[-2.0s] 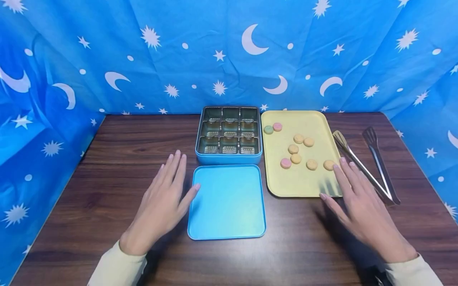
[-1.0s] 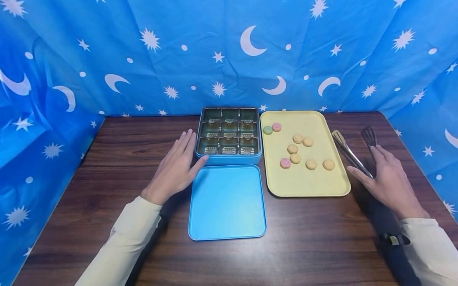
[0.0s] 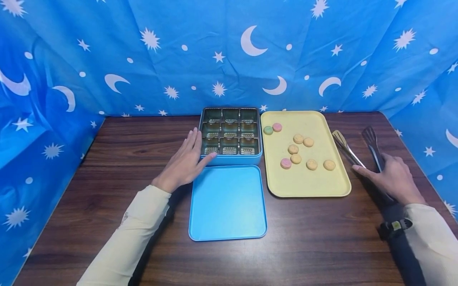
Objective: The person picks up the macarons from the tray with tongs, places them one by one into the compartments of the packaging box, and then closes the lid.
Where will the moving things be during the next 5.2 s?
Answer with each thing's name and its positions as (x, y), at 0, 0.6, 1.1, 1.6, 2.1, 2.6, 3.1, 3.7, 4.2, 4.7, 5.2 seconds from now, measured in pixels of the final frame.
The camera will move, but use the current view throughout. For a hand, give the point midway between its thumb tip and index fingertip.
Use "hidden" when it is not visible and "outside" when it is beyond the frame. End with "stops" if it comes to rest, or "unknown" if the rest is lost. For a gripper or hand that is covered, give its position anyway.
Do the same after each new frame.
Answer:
metal tongs: (363, 157) (364, 156) (362, 154) (363, 152) (369, 153) (364, 162) (361, 170) stops
right hand: (350, 163) (352, 167) (353, 161) (356, 159) (364, 165) (363, 171) (360, 178) stops

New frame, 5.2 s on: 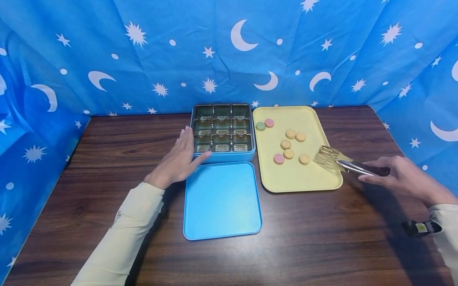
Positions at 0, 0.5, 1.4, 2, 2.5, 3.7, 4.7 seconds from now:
metal tongs: (351, 164) (351, 166) (351, 158) (337, 144) (312, 135) (267, 137) (275, 136)
yellow macaron: (323, 158) (323, 158) (323, 150) (309, 138) (286, 130) (243, 137) (241, 148)
right hand: (348, 171) (348, 171) (349, 165) (335, 154) (311, 144) (270, 145) (277, 145)

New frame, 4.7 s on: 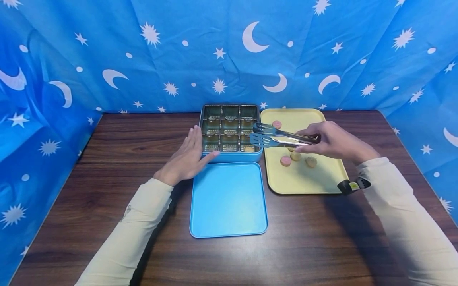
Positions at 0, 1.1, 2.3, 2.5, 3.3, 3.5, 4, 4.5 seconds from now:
metal tongs: (283, 137) (328, 154) (338, 164) (338, 165) (338, 166) (338, 166) (338, 163) (336, 152)
yellow macaron: (311, 161) (311, 161) (311, 161) (311, 161) (312, 159) (312, 159) (312, 156) (310, 146)
right hand: (285, 147) (328, 162) (337, 171) (338, 172) (337, 173) (337, 173) (338, 170) (334, 161)

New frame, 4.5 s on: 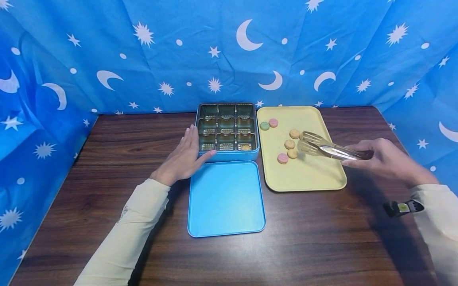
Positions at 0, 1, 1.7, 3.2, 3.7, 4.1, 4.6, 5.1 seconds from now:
metal tongs: (332, 149) (292, 131) (259, 132) (279, 134) (302, 147) (307, 156) stops
yellow macaron: (306, 143) (268, 129) (234, 133) (224, 147) stops
right hand: (330, 158) (292, 139) (262, 142) (280, 141) (301, 155) (305, 162) stops

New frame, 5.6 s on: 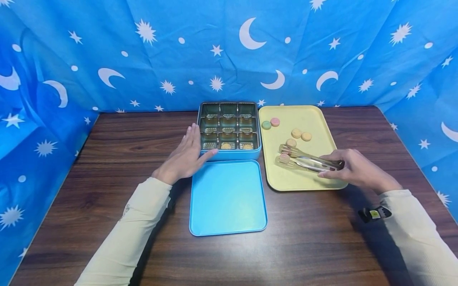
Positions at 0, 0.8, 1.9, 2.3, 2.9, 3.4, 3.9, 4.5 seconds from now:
metal tongs: (308, 162) (309, 161) (308, 137) (285, 127) (249, 126) (236, 132) (233, 133) (250, 127)
pink macaron: (284, 157) (284, 156) (281, 132) (260, 125) (225, 127) (213, 135) (207, 146) (207, 146)
right hand: (307, 168) (307, 168) (307, 145) (286, 135) (252, 133) (237, 136) (235, 137) (252, 133)

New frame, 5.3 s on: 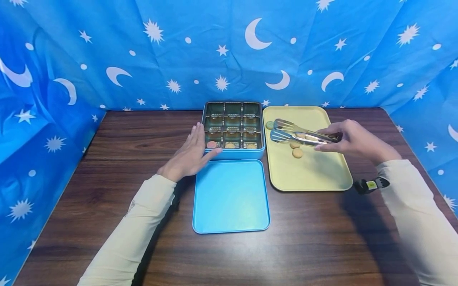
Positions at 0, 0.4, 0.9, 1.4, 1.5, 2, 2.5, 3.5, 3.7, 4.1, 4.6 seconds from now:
metal tongs: (304, 136) (318, 147) (323, 153) (323, 154) (323, 154) (322, 155) (322, 155) (321, 142) (317, 137) (302, 125) (280, 119)
yellow macaron: (298, 153) (298, 153) (298, 153) (298, 153) (298, 153) (298, 153) (298, 151) (296, 137) (292, 131) (278, 121) (257, 116)
right hand: (303, 143) (317, 155) (321, 161) (322, 161) (322, 161) (321, 163) (321, 163) (319, 151) (316, 146) (303, 134) (281, 128)

